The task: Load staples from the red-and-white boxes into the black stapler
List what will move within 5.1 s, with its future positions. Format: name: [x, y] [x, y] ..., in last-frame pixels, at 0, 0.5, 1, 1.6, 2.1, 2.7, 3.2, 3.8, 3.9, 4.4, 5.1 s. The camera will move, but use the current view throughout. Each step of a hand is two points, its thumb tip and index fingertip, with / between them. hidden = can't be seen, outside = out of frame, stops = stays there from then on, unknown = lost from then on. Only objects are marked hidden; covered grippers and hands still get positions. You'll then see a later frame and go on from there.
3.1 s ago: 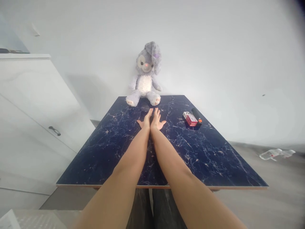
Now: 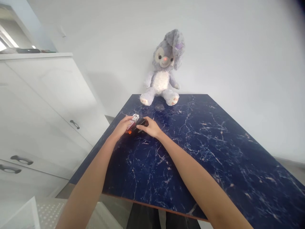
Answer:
black stapler with orange tip: [137, 126] [145, 128] [148, 128] [145, 128] [154, 130] stops
red-and-white staple box: [130, 123] [130, 124] [130, 123] [129, 122] [122, 118] [126, 120] [142, 121] [148, 124] [149, 125] [149, 125] [152, 124]
left hand: [131, 123]/[134, 118] [135, 127]/[135, 119] [135, 128]/[135, 120] [129, 126]/[129, 124] [122, 119]/[122, 117] [129, 122]/[129, 119] [141, 126]/[143, 115] [146, 127]/[148, 119] [147, 127]/[149, 120] [148, 127]/[150, 120] [151, 130]/[150, 119]
right hand: [139, 127]/[142, 122] [156, 122]/[153, 118] [160, 119]/[155, 121] [161, 126]/[156, 126] [165, 119]/[165, 119] [166, 118]/[165, 117] [163, 120]/[161, 117] [160, 120]/[159, 120] [160, 120]/[159, 121] [159, 121]/[156, 120] [158, 123]/[156, 118]

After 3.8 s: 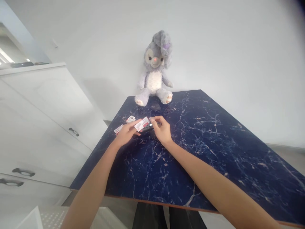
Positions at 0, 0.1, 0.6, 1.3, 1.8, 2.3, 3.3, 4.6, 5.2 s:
black stapler with orange tip: [147, 128] [147, 128] [147, 128] [147, 128] [147, 128] [142, 127] [142, 128] [138, 134] [140, 132]
red-and-white staple box: [142, 124] [143, 125] [143, 125] [146, 124] [137, 119] [127, 125] hidden [137, 134] hidden
red-and-white staple box: [119, 129] [119, 129] [119, 129] [119, 129] [119, 129] [119, 129] [119, 129] [125, 131] [119, 131]
left hand: [140, 127]/[142, 119] [141, 127]/[143, 120] [141, 127]/[144, 120] [144, 129]/[144, 119] [136, 122]/[134, 116] [129, 124]/[129, 125] [139, 128]/[138, 122] [124, 129]/[124, 126] [137, 140]/[145, 131]
right hand: [153, 119]/[152, 119] [153, 119]/[152, 120] [152, 120]/[149, 119] [152, 122]/[150, 118] [159, 119]/[157, 115] [157, 127]/[157, 119] [154, 128]/[152, 118] [153, 131]/[149, 120] [154, 130]/[150, 120]

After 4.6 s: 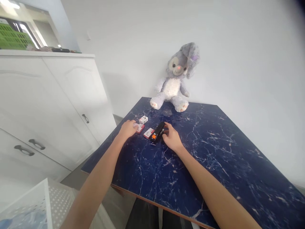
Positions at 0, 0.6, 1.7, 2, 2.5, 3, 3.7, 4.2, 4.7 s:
red-and-white staple box: [149, 133] hidden [142, 124] [143, 125] [144, 128] [138, 119] [151, 128] [153, 130] [153, 130]
red-and-white staple box: [140, 128] [151, 135] stops
small white staple box: [143, 120] [143, 120] [143, 120] [143, 120] [143, 120] [143, 120] [143, 120] [143, 116] [155, 121]
left hand: [137, 126]/[137, 123] [149, 138]/[158, 132] [143, 128]/[141, 125] [143, 129]/[142, 125] [140, 123]/[139, 123] [139, 123]/[136, 121] [151, 129]/[148, 129] [143, 118]/[145, 115] [152, 117]/[153, 121]

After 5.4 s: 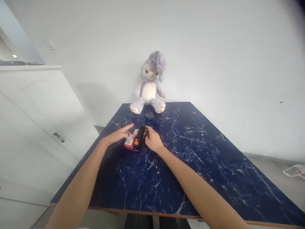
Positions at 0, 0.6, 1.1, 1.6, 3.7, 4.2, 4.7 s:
black stapler with orange tip: [140, 138] [149, 137] [167, 140] [168, 139] [211, 125] stops
red-and-white staple box: [130, 141] [143, 139] [162, 142] [163, 143] [204, 128] stops
red-and-white staple box: [129, 146] [148, 147] [163, 148] [163, 148] [205, 132] stops
small white staple box: [136, 132] [144, 132] [160, 133] [161, 133] [199, 122] stops
left hand: [130, 137]/[134, 125] [145, 150]/[148, 136] [164, 153]/[163, 132] [165, 155]/[162, 133] [156, 136]/[157, 135] [154, 136]/[156, 133] [156, 136]/[156, 132]
right hand: [148, 138]/[145, 127] [157, 133]/[154, 127] [170, 136]/[168, 133] [169, 139]/[168, 133] unknown

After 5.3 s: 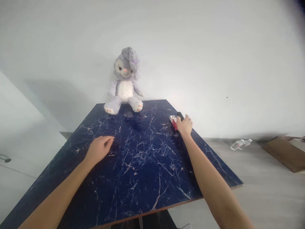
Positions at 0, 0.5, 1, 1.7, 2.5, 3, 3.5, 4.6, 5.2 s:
black stapler with orange tip: [180, 117] [138, 126] [97, 137] [102, 135] [104, 134] [104, 134] [104, 136] [106, 134] [100, 135]
red-and-white staple box: [175, 124] [134, 132] [86, 140] [85, 140] [85, 140] [85, 140] [85, 140] [84, 137] [83, 131]
red-and-white staple box: [175, 128] [135, 137] [87, 146] hidden hidden hidden hidden [87, 144] [87, 144]
small white staple box: [173, 118] [131, 126] [94, 132] stops
left hand: [112, 140]/[115, 139] [103, 136]/[105, 134] [80, 135]/[85, 135] [90, 138]/[93, 137] [92, 137]/[93, 137] [93, 138]/[94, 137] [92, 138]/[87, 133] [91, 136]/[84, 133] [83, 134]/[80, 125]
right hand: [179, 117]/[185, 116] [137, 129]/[140, 127] [106, 133]/[107, 125] [113, 133]/[111, 130] [119, 123]/[114, 126] unknown

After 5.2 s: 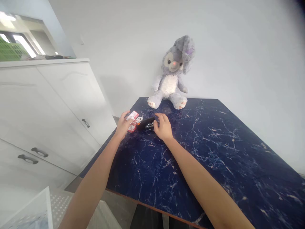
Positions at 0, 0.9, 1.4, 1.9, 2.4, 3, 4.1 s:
red-and-white staple box: [132, 116] [142, 121] [139, 122] [143, 121] [146, 120] [142, 120] [136, 139]
left hand: [133, 119]/[130, 112] [138, 121]/[138, 116] [135, 120]/[136, 116] [141, 122]/[141, 119] [143, 123]/[141, 119] [142, 122]/[141, 118] [140, 128]/[140, 123]
right hand: [156, 122]/[154, 114] [146, 127]/[145, 118] [146, 127]/[144, 122] [148, 124]/[149, 118] [152, 119]/[153, 118] [149, 124]/[147, 118] [155, 126]/[154, 118]

